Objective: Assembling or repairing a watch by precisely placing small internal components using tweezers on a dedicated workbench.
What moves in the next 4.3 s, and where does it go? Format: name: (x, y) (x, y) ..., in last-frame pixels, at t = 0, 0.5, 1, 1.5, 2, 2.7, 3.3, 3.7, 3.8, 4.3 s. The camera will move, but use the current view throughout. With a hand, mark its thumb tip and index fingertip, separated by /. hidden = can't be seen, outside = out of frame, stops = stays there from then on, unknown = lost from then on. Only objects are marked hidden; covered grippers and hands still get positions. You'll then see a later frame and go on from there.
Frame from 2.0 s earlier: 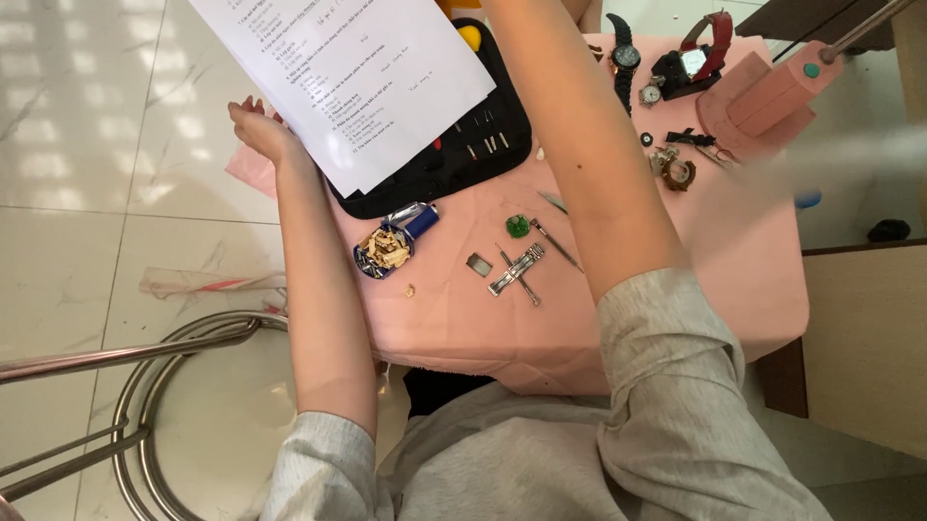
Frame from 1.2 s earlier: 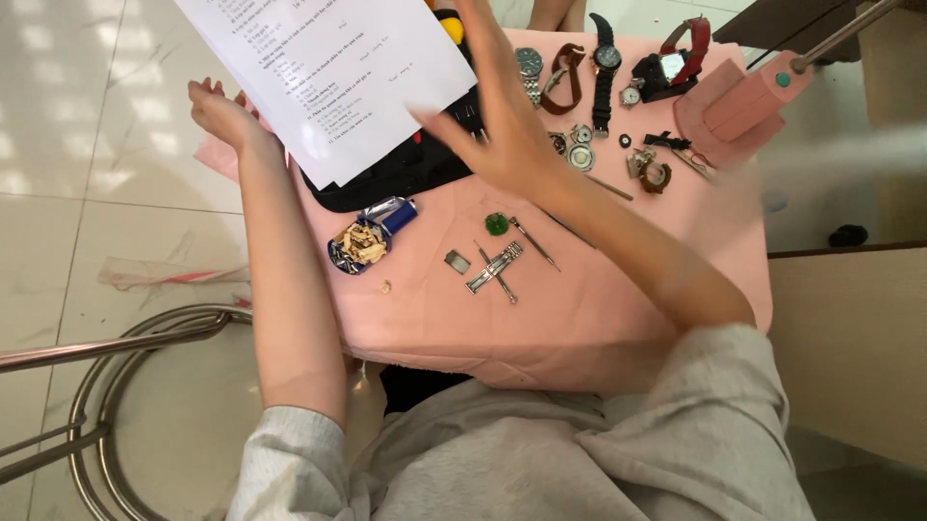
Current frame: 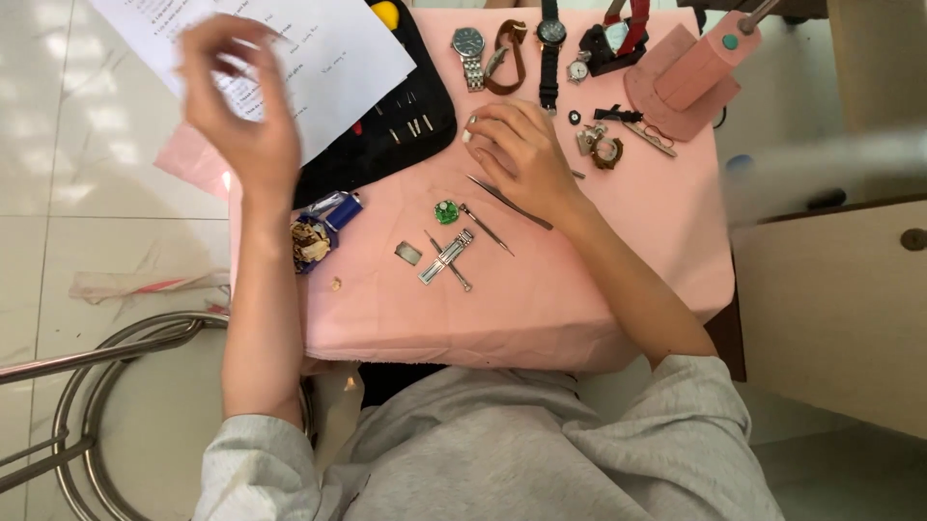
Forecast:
small metal precision screwdriver: (487, 230) (487, 230) (487, 230) (490, 222) (477, 213) (471, 195) (452, 194) stops
left hand: (256, 48)/(257, 45) (435, 196)/(443, 180) (438, 217)/(450, 199) (440, 221)/(449, 202) stops
right hand: (474, 143)/(471, 132) (486, 192)/(486, 183) (485, 222)/(487, 209) (489, 228)/(484, 215) (490, 228)/(483, 214) (476, 185)/(459, 163) (469, 196)/(449, 168) stops

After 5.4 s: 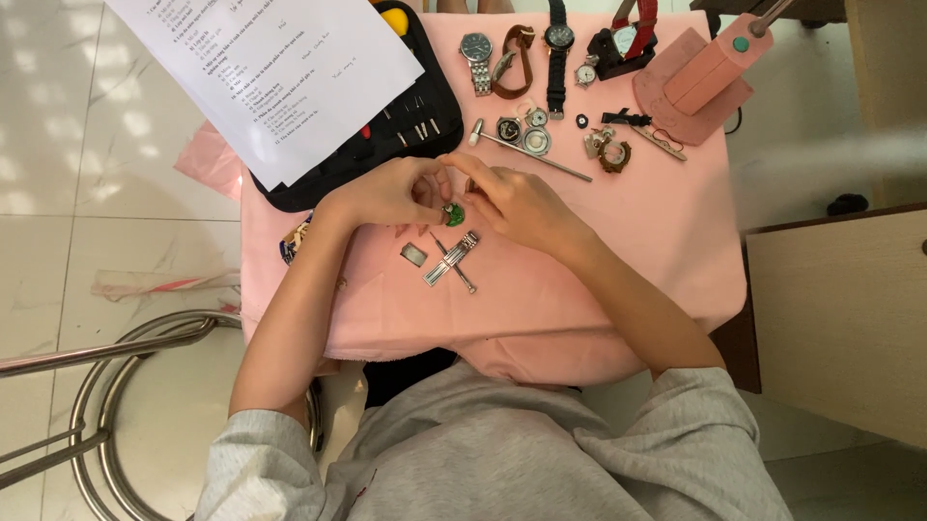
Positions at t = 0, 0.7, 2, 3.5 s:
right hand: (468, 198)/(447, 157) (466, 197)/(446, 158) (447, 193)/(436, 159) (453, 195)/(436, 168)

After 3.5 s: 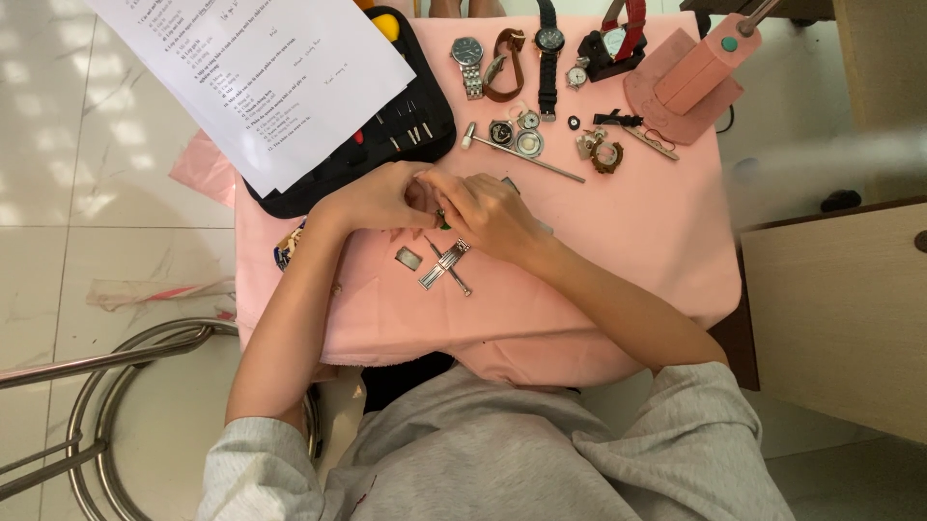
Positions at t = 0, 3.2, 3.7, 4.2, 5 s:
left hand: (433, 231)/(444, 213) (176, 2)/outside unknown

